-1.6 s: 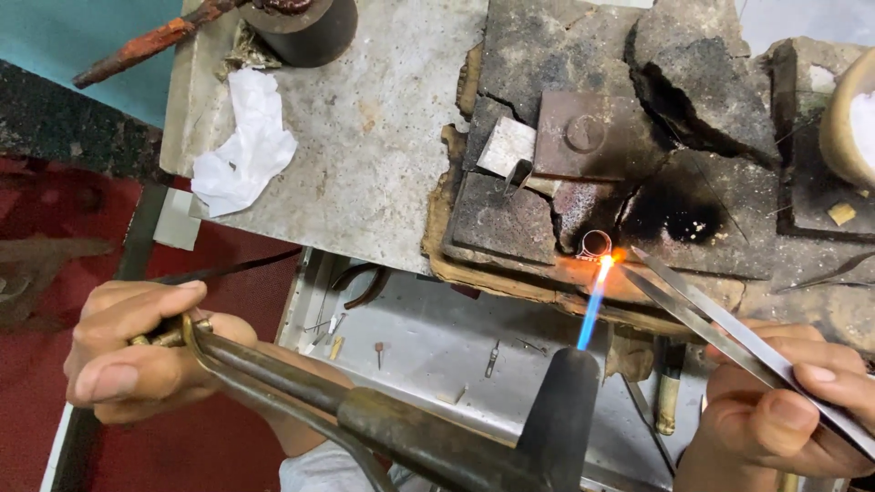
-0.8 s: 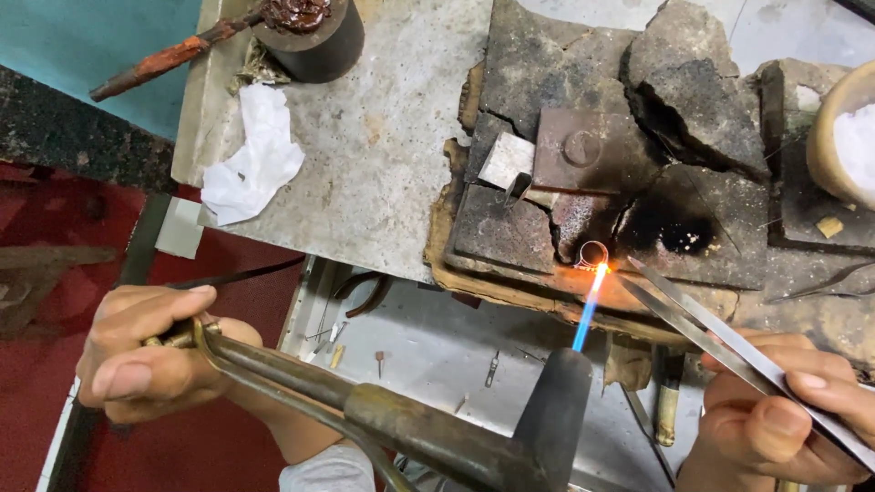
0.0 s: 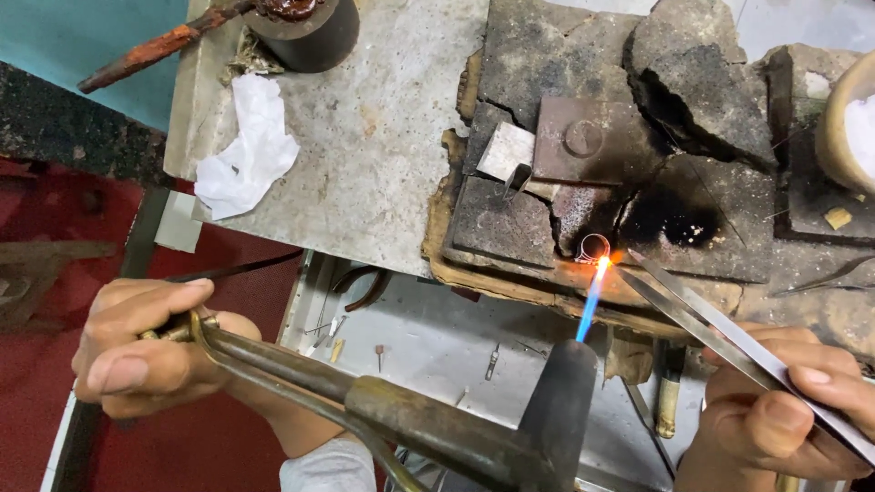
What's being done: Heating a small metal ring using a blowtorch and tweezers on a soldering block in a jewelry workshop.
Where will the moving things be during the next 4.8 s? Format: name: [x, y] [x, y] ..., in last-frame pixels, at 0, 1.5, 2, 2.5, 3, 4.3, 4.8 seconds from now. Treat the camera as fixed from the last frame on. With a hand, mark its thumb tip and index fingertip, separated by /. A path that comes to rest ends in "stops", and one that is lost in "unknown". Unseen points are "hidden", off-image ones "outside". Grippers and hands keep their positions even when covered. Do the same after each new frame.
brass blowtorch with dark nozzle: [391, 413] [406, 403] [412, 400] [415, 399] [420, 395] [440, 378] [422, 392]
left hand: [100, 367]/[184, 293] [112, 361]/[195, 285] [116, 358]/[199, 282] [119, 355]/[202, 286] [134, 347]/[205, 288] [157, 336]/[221, 279] [143, 347]/[207, 285]

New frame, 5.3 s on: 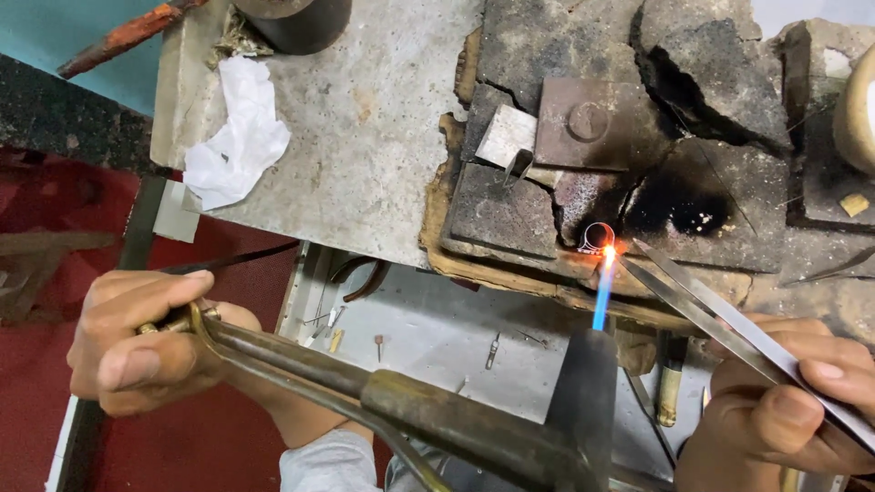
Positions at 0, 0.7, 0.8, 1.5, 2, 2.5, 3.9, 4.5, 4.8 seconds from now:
brass blowtorch with dark nozzle: [407, 406] [412, 398] [413, 398] [415, 397] [409, 406] [368, 446] [292, 436] [225, 244] [252, 242]
long steel tweezers: [749, 344] [749, 343] [750, 344] [748, 344] [766, 346] [769, 346] [781, 353] [731, 364] [726, 364]
left hand: [106, 369]/[188, 278] [109, 362]/[192, 280] [108, 358]/[190, 277] [105, 356]/[188, 285] [104, 368]/[187, 277] [88, 385]/[175, 286] [70, 382]/[157, 292] [55, 292]/[147, 268] [57, 289]/[159, 262]
right hand: [810, 391]/[823, 371] [813, 397]/[827, 367] [811, 397]/[824, 367] [800, 395]/[818, 372] [832, 408]/[836, 368] [841, 419]/[843, 374] [816, 421]/[851, 380] [757, 393]/[764, 365] [748, 384]/[761, 365]

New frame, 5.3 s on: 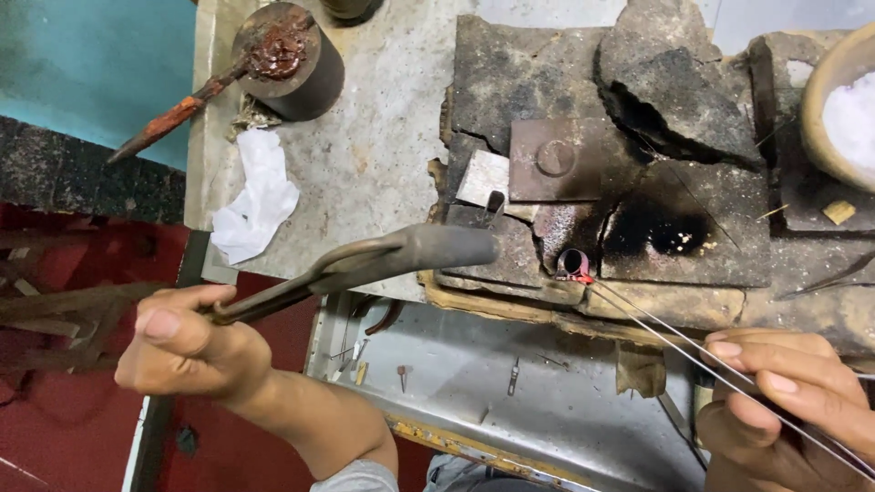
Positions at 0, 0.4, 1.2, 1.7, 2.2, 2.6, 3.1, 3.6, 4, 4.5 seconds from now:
brass blowtorch with dark nozzle: [342, 268] [351, 265] [372, 289] [377, 293] [383, 293] [391, 288] [405, 280] [414, 276] [393, 309] [410, 308]
long steel tweezers: [731, 380] [723, 369] [718, 368] [715, 368] [717, 369] [742, 368] [738, 365] [739, 364] [797, 346] [746, 373]
small metal ring: [573, 265] [567, 260] [568, 259] [573, 265] [569, 269] [597, 254] [596, 243] [592, 236] [584, 242] [584, 242]
left hand: [142, 317]/[227, 290] [135, 319]/[221, 291] [147, 320]/[228, 290] [148, 321]/[230, 291] [153, 321]/[234, 293] [163, 315]/[240, 287] [183, 308]/[258, 282] [195, 302]/[266, 277] [183, 319]/[255, 291] [200, 308]/[259, 291]
right hand: [759, 400]/[769, 381] [739, 393]/[753, 364] [721, 390]/[741, 365] [721, 391]/[742, 362] [739, 378]/[752, 363] [764, 404]/[788, 380] [740, 387]/[778, 371] [738, 385]/[782, 369] [819, 381]/[770, 343] [754, 391]/[793, 376]

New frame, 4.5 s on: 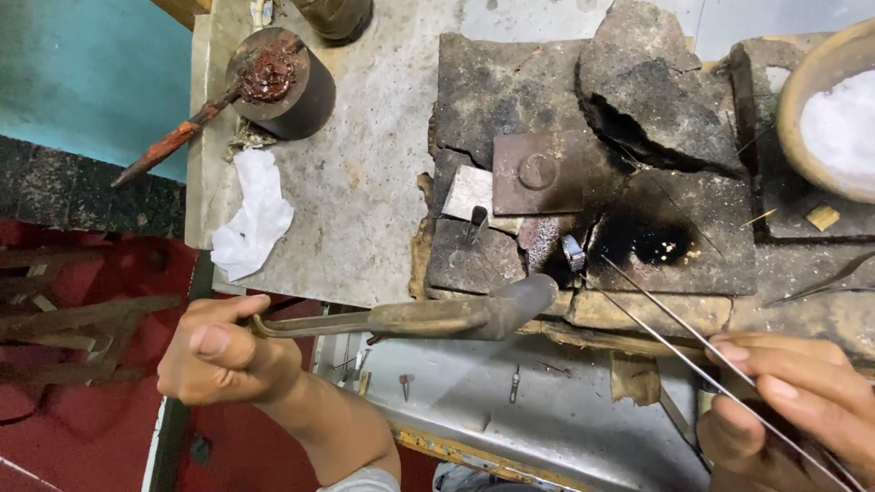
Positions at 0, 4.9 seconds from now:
brass blowtorch with dark nozzle: [401, 320] [180, 295]
left hand: [193, 327]/[254, 306] [97, 394]/[174, 353]

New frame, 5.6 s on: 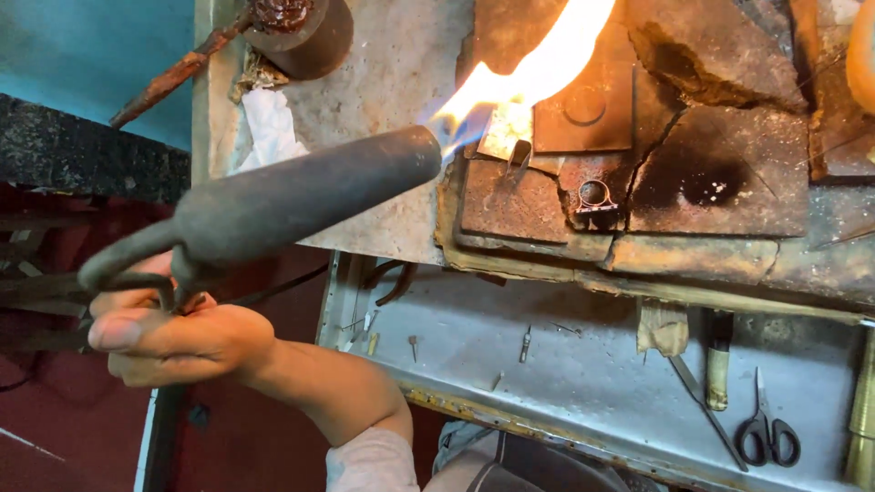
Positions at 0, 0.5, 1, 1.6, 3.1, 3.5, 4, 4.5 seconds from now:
brass blowtorch with dark nozzle: [212, 249] [234, 254] [348, 274] [426, 288] [449, 284] [487, 270] [453, 268] [459, 273]
long steel tweezers: hidden hidden hidden outside [860, 301] [832, 276] [870, 299] [864, 296]
left hand: [102, 338]/[181, 306] [108, 334]/[178, 321] [146, 319]/[209, 240] [215, 282]/[274, 218] [224, 275]/[281, 215] stops

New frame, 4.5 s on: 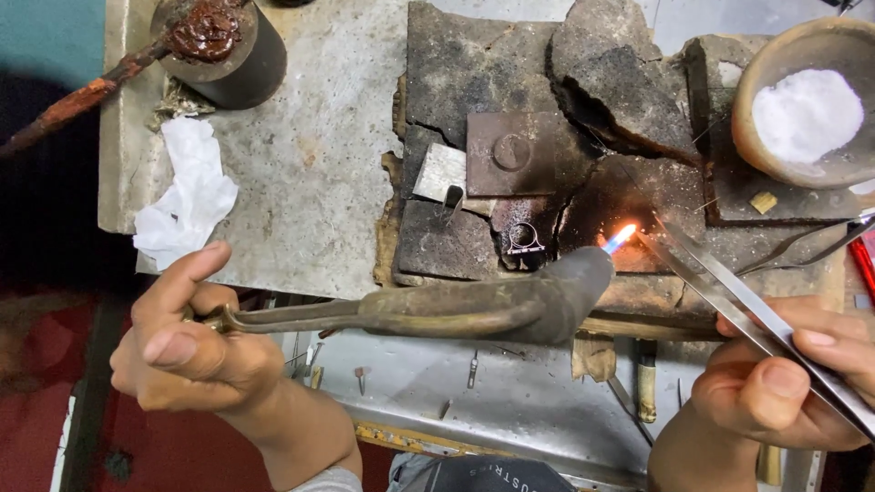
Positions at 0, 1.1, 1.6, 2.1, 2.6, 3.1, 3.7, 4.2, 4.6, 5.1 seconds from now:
brass blowtorch with dark nozzle: [407, 310] [402, 298] [390, 296] [392, 295] [193, 320] [141, 327] [133, 338] [164, 337] [220, 348] [300, 399]
long steel tweezers: [763, 320] [759, 318] [753, 309] [760, 314] outside outside outside outside [792, 223] [647, 340]
left hand: [145, 336]/[213, 250] [139, 337]/[209, 253] [121, 340]/[198, 253] [118, 342]/[198, 256] outside/[81, 287] outside/[47, 296] outside/[43, 303] outside/[64, 303] outside/[74, 307] outside/[73, 300]
right hand: [794, 363]/[811, 339] [800, 363]/[811, 331] [789, 354]/[806, 326] [798, 355]/[808, 327] outside outside outside outside [866, 320]/[802, 334] [662, 375]/[701, 353]

